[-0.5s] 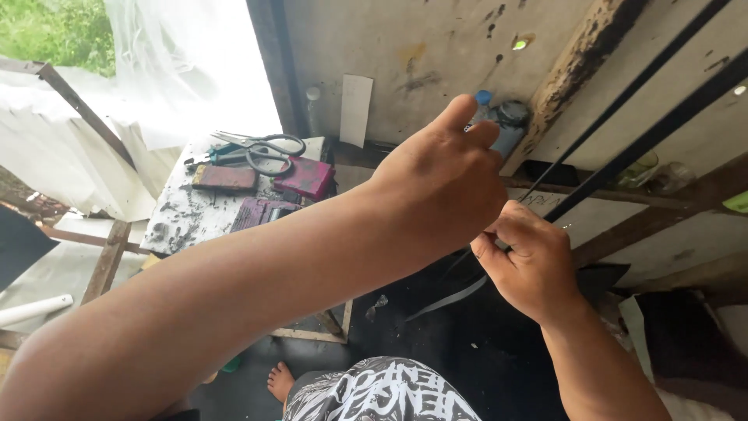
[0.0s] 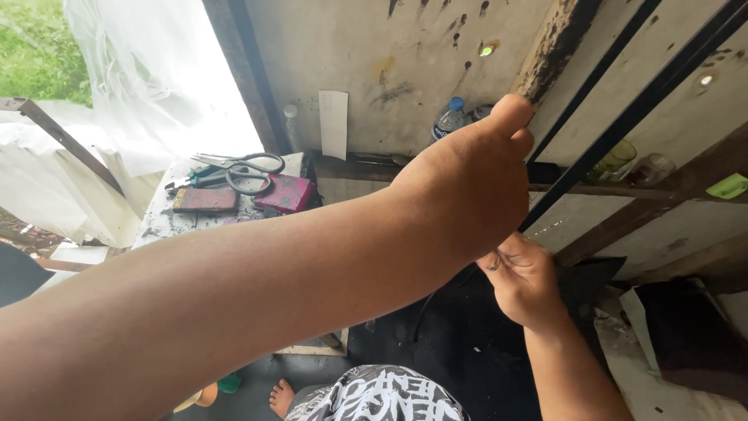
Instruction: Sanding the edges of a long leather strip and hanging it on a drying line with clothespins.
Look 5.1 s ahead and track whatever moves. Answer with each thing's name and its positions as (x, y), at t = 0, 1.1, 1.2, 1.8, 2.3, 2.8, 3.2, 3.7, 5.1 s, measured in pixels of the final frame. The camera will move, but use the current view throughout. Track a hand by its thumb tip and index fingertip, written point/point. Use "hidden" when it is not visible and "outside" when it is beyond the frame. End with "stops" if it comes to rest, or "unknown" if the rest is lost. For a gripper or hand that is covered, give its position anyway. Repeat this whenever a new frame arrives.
long black leather strip: (467, 278) (346, 241) (333, 241) (316, 248) (369, 254) (459, 235) (470, 240) (499, 348) outside
left hand: (456, 232)/(446, 209) (258, 192)/(251, 205) (235, 205)/(238, 211) (239, 229)/(232, 242) (289, 241)/(289, 249) (359, 239)/(367, 245) (373, 243)/(372, 254) (439, 264)/(432, 270) outside
right hand: (481, 250)/(467, 238) (389, 265)/(385, 255) (382, 263)/(376, 253) (367, 261)/(358, 252) (420, 267)/(414, 257) (531, 275)/(527, 261) (537, 279)/(532, 268) (536, 329)/(525, 326) outside

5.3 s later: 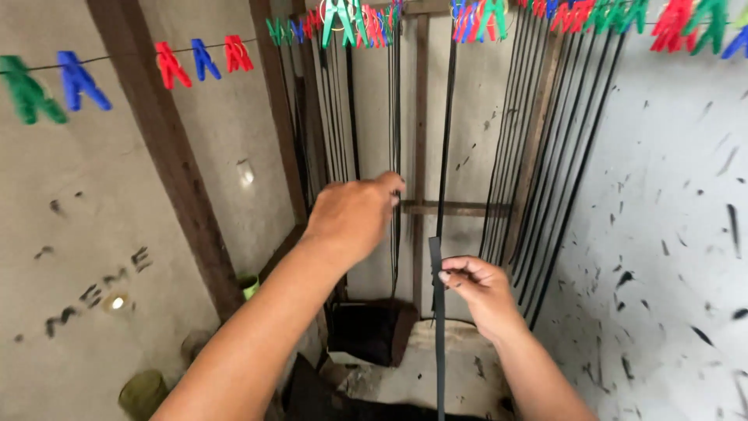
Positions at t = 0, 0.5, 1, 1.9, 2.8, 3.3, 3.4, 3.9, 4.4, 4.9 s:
long black leather strip: (439, 333) (419, 214) (409, 166) (417, 134) (413, 127) (418, 119) (418, 119) (411, 123) (409, 126) (401, 135)
left hand: (387, 203)/(398, 192) (377, 109)/(368, 102) (383, 54)/(373, 50) (389, 15)/(384, 8) (402, 22)/(396, 21) (406, 21)/(399, 20) (406, 20)/(399, 20) (408, 20)/(402, 22) (407, 17)/(407, 26) (395, 11)/(404, 12)
right hand: (443, 279)/(442, 267) (427, 171)/(426, 161) (413, 117)/(414, 111) (410, 70)/(408, 68) (407, 66)/(404, 60) (411, 66)/(410, 55) (411, 63)/(410, 54) (408, 58)/(404, 53) (412, 74)/(406, 71) (415, 128)/(395, 132)

